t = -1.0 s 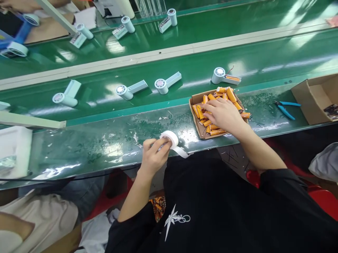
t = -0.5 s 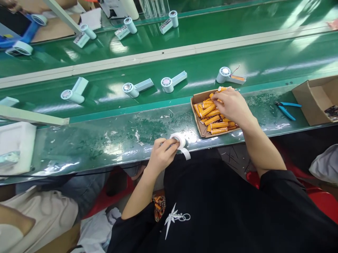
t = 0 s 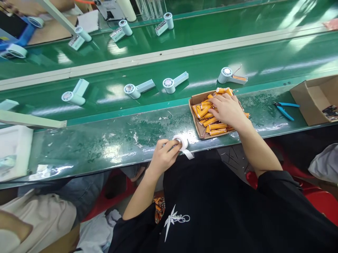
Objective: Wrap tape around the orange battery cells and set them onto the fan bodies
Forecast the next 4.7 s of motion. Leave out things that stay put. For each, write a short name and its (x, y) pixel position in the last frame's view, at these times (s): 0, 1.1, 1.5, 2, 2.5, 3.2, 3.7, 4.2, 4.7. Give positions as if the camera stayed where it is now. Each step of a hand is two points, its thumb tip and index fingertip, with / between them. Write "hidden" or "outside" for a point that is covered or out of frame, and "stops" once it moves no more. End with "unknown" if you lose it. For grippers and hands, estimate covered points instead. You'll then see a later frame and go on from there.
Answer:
white tape roll: (181, 142) (198, 153) (197, 147) (196, 150) (166, 137) (166, 138) (166, 138) hidden hidden
orange battery cell: hidden (196, 141) (205, 124) (199, 124) (246, 116) (226, 66) (209, 75) (210, 81) hidden
light blue fan body: (174, 83) (174, 83) (174, 83) (174, 83) (174, 83) (202, 84) (206, 85) (206, 85) hidden
left hand: (177, 146)/(182, 146) (193, 155)/(197, 158) (198, 153)/(197, 158) (203, 161)/(201, 165) (178, 121)/(180, 115) (198, 89)/(200, 90) (205, 83)/(205, 85) (209, 79)/(209, 81) (212, 78)/(212, 80)
right hand: (210, 108)/(207, 104) (197, 145)/(193, 143) (216, 123)/(216, 113) (212, 126)/(218, 114) (245, 119)/(247, 109) (225, 77)/(228, 69) (210, 83)/(209, 81) (211, 90)/(208, 88) (210, 89)/(210, 86)

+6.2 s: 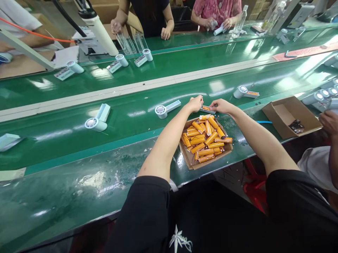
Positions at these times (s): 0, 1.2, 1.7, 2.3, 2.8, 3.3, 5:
white tape roll: hidden (153, 168) (166, 170) (166, 168) (172, 169) (182, 171) (155, 164)
orange battery cell: (208, 108) (205, 115) stops
orange battery cell: hidden hidden hidden hidden (194, 135) (195, 160) (250, 125)
light blue fan body: (204, 108) (199, 119) stops
left hand: (201, 101)/(203, 103) (148, 176)/(151, 173) (165, 177)/(168, 175) (159, 181)/(169, 174) (166, 179)/(174, 175) (175, 180)/(183, 178) (156, 179)/(163, 170)
right hand: (208, 110)/(208, 110) (186, 150)/(179, 143) (193, 214)/(209, 208) (196, 146)/(191, 140) (189, 138)/(186, 131) (193, 167)/(199, 157) (247, 132)/(261, 116)

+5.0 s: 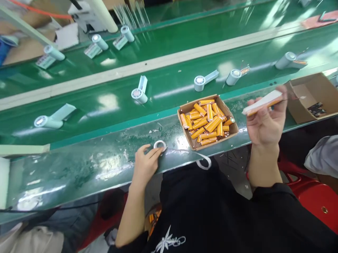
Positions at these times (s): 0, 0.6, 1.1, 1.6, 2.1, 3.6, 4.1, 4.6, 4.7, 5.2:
white tape roll: (160, 146) hidden hidden hidden (156, 149) (157, 146) (163, 156) (166, 152) (168, 152) (178, 153)
orange battery cell: (262, 104) (273, 97) (227, 80) (217, 84) (228, 82) (210, 85) stops
light blue fan body: (204, 80) (213, 76) (213, 85) (214, 84) (221, 84) (205, 85) stops
left hand: (160, 159)/(167, 150) (209, 88)/(209, 85) (210, 83)/(211, 85) (214, 79)/(216, 81) (219, 78)/(222, 78) (164, 154)/(161, 153) (165, 160)/(164, 159) (159, 158)/(166, 158) (162, 157)/(168, 157) (171, 158)/(179, 158)
right hand: (259, 110)/(278, 91) (259, 108)/(279, 95) (224, 84)/(223, 76) (216, 90)/(214, 82) (224, 81)/(224, 82) (181, 167)/(189, 168) (187, 173)/(200, 176) (189, 130)/(184, 123) (188, 127)/(183, 121) (195, 133)/(190, 131)

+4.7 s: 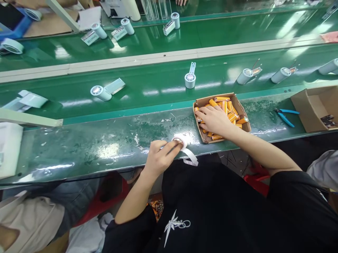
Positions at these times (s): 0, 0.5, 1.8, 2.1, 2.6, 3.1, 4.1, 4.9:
white tape roll: (180, 142) (189, 143) (200, 144) (208, 173) (175, 137) stops
orange battery cell: hidden (206, 121) (221, 134) (251, 116) (279, 117) (277, 93) (234, 78) (233, 84)
light blue fan body: (191, 77) (191, 77) (191, 77) (191, 77) (191, 77) (218, 72) (224, 86) (227, 84)
left hand: (175, 145)/(181, 145) (184, 147)/(192, 148) (198, 150)/(206, 149) (206, 168)/(203, 171) (197, 108)/(196, 98) (213, 85)/(215, 78) (214, 84)/(217, 87) (226, 80)/(228, 79)
right hand: (201, 122)/(196, 114) (211, 125)/(207, 123) (207, 139)/(217, 124) (250, 122)/(263, 108) (273, 118)/(289, 118) (269, 99)/(296, 82) (230, 81)/(234, 72) (229, 89)/(229, 82)

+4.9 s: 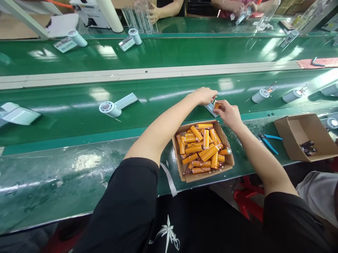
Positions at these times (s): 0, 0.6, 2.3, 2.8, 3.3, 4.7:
orange battery cell: (217, 105) hidden hidden hidden hidden (206, 49)
light blue fan body: (211, 107) (217, 96) hidden hidden hidden (199, 46)
light blue fan body: (117, 106) (117, 106) (117, 106) (117, 106) (117, 106) (6, 126)
left hand: (211, 101)/(213, 99) (210, 96)/(215, 89) outside outside outside (45, 141)/(48, 136)

